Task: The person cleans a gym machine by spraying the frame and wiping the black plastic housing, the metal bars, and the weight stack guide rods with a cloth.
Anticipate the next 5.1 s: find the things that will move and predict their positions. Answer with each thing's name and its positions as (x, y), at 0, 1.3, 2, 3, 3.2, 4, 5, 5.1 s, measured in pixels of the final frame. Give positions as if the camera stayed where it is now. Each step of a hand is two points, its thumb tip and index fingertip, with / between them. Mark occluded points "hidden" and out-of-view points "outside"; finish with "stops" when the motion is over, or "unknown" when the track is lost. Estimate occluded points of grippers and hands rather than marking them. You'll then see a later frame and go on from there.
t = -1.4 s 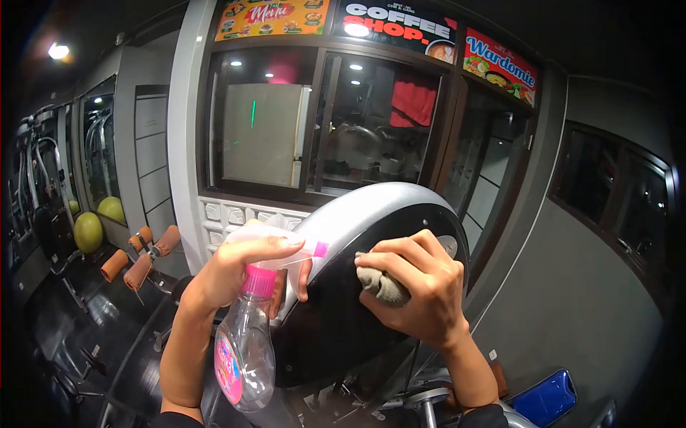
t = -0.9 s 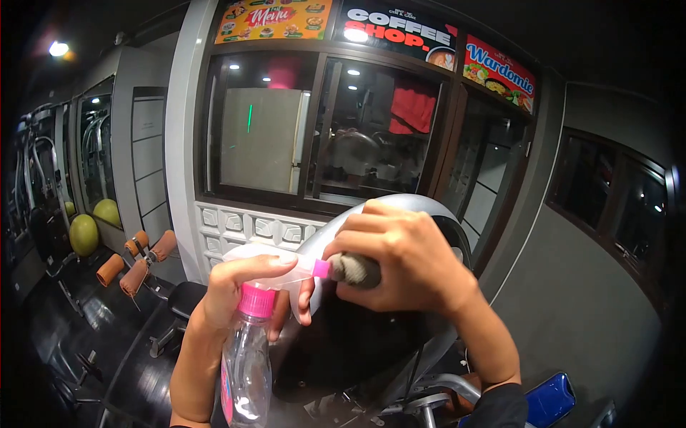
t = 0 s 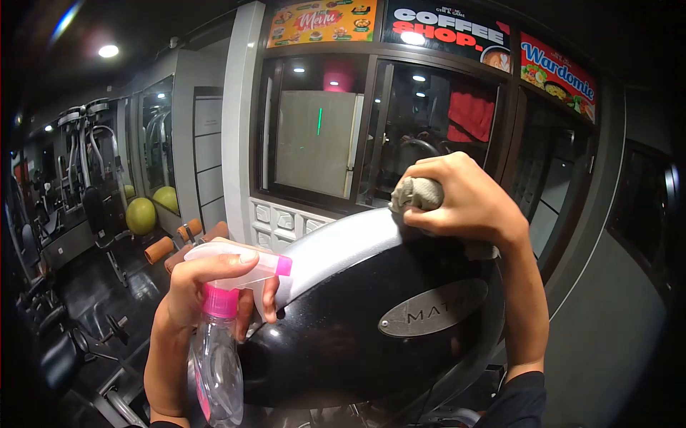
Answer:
clear spray bottle with pink cap: (218, 342) (314, 397) (347, 427) outside outside (411, 423) (404, 415) (408, 416)
grey-green cleaning cloth: (417, 196) (404, 301) (406, 374) (412, 393) (468, 360) (473, 350) (481, 308) (456, 322)
left hand: (239, 246)/(265, 295) (359, 309)/(353, 318) (383, 359)/(357, 358) (408, 387)/(387, 389) (414, 389)/(390, 395) (442, 372)/(417, 387) (428, 381)/(410, 373) (435, 380)/(415, 373)
right hand: (407, 215)/(404, 190) (401, 298)/(414, 284) (414, 364)/(418, 357) (408, 395)/(405, 385) (453, 363)/(463, 346) (461, 352)/(481, 332) (466, 315)/(477, 292) (446, 320)/(457, 299)

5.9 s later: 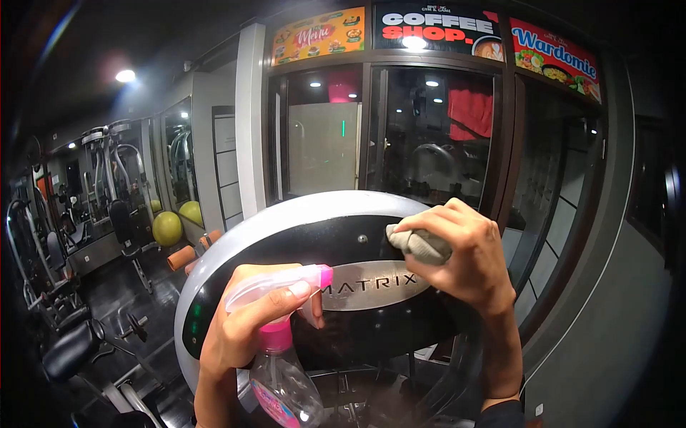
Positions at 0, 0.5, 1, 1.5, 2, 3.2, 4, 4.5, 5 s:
clear spray bottle with pink cap: (278, 360) (280, 347) (293, 348) (300, 353) (338, 369) (337, 397) (368, 388) (391, 370) (380, 355)
grey-green cleaning cloth: (420, 244) (406, 208) (403, 190) (405, 204) (398, 245) (445, 310) (401, 357) (426, 329) (444, 313)
left hand: (302, 285)/(321, 308) (301, 270)/(316, 298) (313, 275)/(325, 299) (318, 277)/(327, 301) (366, 300)/(363, 316) (360, 349)/(355, 357) (383, 338)/(375, 337) (419, 304)/(400, 313) (419, 274)/(399, 291)
right hand: (412, 251)/(406, 228) (403, 218)/(393, 198) (395, 193)/(390, 178) (399, 215)/(393, 191) (392, 250)/(394, 226) (431, 316)/(438, 292) (388, 367)/(401, 346) (419, 337)/(436, 311) (433, 315)/(448, 296)

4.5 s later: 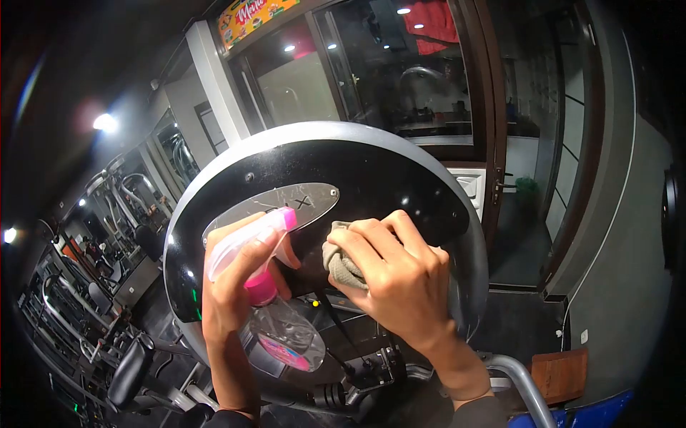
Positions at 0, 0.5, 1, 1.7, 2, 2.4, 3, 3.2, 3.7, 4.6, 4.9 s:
clear spray bottle with pink cap: (269, 308) (257, 291) (219, 275) (200, 224) (206, 222) (204, 212) (212, 214) (214, 213) (218, 218) (218, 287) (261, 318)
grey-green cleaning cloth: (344, 261) (362, 239) (309, 214) (348, 157) (318, 134) (366, 118) (398, 124) (349, 117) (386, 150) (417, 206) (371, 250)
left hand: (270, 232)/(290, 246) (267, 200)/(287, 223) (223, 186)/(251, 213) (213, 138)/(226, 173) (223, 145)/(236, 170) (224, 140)/(238, 171) (228, 139)/(247, 165) (227, 138)/(249, 158) (228, 137)/(244, 158) (215, 202)/(222, 192) (271, 242)/(273, 232)
right hand: (347, 272)/(343, 239) (355, 244)/(355, 217) (308, 222)/(302, 192) (339, 172)/(335, 146) (310, 146)/(308, 124) (352, 124)/(351, 115) (382, 125)/(378, 121) (339, 127)/(339, 115) (375, 160)/(377, 137) (403, 211)/(405, 190) (360, 256)/(363, 230)

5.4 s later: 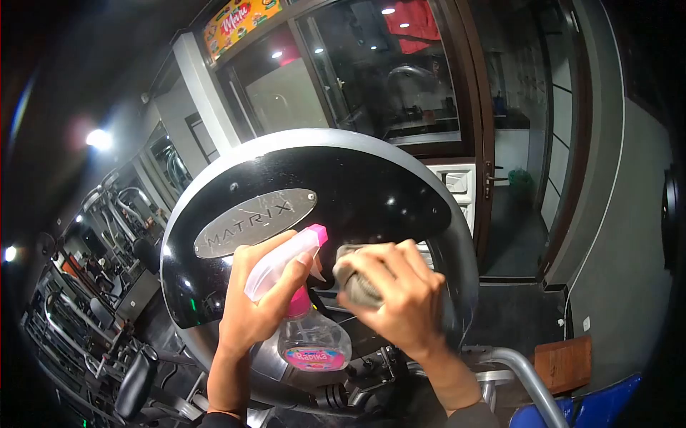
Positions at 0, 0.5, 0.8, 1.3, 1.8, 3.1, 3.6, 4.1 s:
clear spray bottle with pink cap: (302, 316) (323, 301) (333, 292) (328, 291) (324, 290) (345, 264) (346, 269) (347, 274)
grey-green cleaning cloth: (357, 280) (379, 241) (430, 219) (430, 205) (409, 171) (443, 173) (449, 200) (456, 233)
left hand: (309, 250)/(313, 258) (318, 240)/(322, 250) (328, 233)/(332, 248) (326, 237)/(331, 251) (324, 232)/(331, 245) (343, 203)/(349, 224) (342, 203)/(345, 226) (351, 216)/(348, 211)
right hand: (349, 286)/(352, 263) (369, 248)/(377, 220) (416, 224)/(422, 208) (415, 210)/(419, 194) (395, 178)/(398, 163) (428, 168)/(433, 160) (436, 201)/(441, 190) (444, 232)/(452, 219)

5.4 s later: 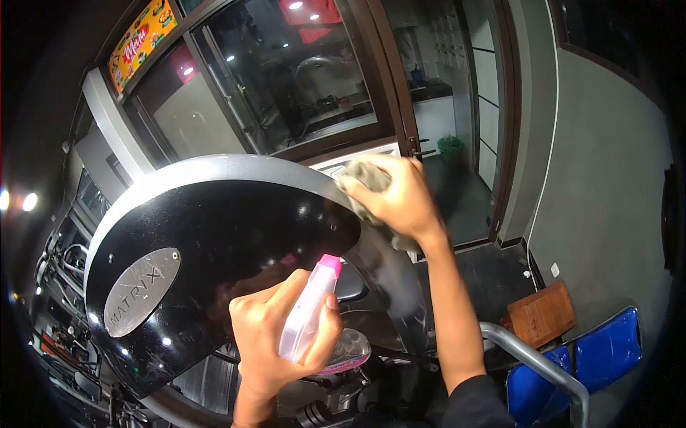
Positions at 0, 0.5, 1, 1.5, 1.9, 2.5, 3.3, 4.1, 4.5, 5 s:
clear spray bottle with pink cap: (319, 323) (326, 324) (331, 328) (330, 337) (350, 358) (357, 345) (362, 352) (354, 354) stops
grey-green cleaning cloth: (364, 185) (418, 252) (401, 287) (395, 299) (396, 267) (405, 238) (432, 302) (394, 317) (401, 320) (404, 302)
left hand: (328, 297)/(313, 303) (335, 303)/(322, 302) (335, 305)/(324, 301) (340, 309)/(328, 301) (363, 334)/(351, 330) (364, 320)/(351, 328) (361, 332)/(367, 328) (354, 338)/(362, 332) (353, 339)/(361, 335) (362, 337)/(364, 337)
right hand: (345, 177)/(354, 170) (404, 233)/(410, 231) (387, 285)/(394, 270) (394, 300)/(386, 286) (383, 267)/(389, 249) (394, 221)/(398, 216) (422, 299)/(429, 289) (397, 312)/(389, 304) (397, 321)/(395, 315) (396, 308)/(390, 293)

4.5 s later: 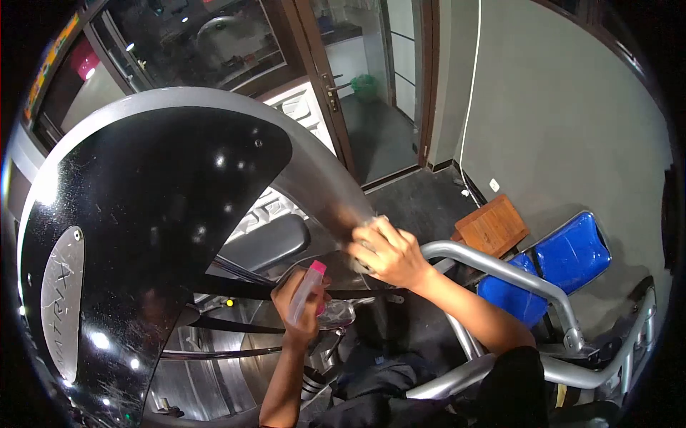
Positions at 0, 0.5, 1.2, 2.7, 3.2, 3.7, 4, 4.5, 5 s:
clear spray bottle with pink cap: (317, 303) (319, 303) (335, 298) (344, 303) (343, 307) (341, 307) (344, 304) stops
grey-green cleaning cloth: (362, 248) (361, 225) (388, 208) (379, 268) (371, 259) (381, 253) (394, 267) (390, 245) (393, 253)
left hand: (317, 284)/(323, 277) (326, 280)/(328, 279) (337, 281)/(341, 277) (339, 291)/(340, 283) (337, 297)/(341, 290) (336, 297)/(338, 290) (341, 295)/(339, 283) stops
right hand: (358, 251)/(354, 244) (353, 235)/(343, 217) (374, 193)/(372, 191) (372, 274)/(371, 268) (363, 274)/(357, 270) (377, 265)/(371, 261) (386, 264)/(393, 253) (382, 238)/(382, 232) (389, 248)/(392, 239)

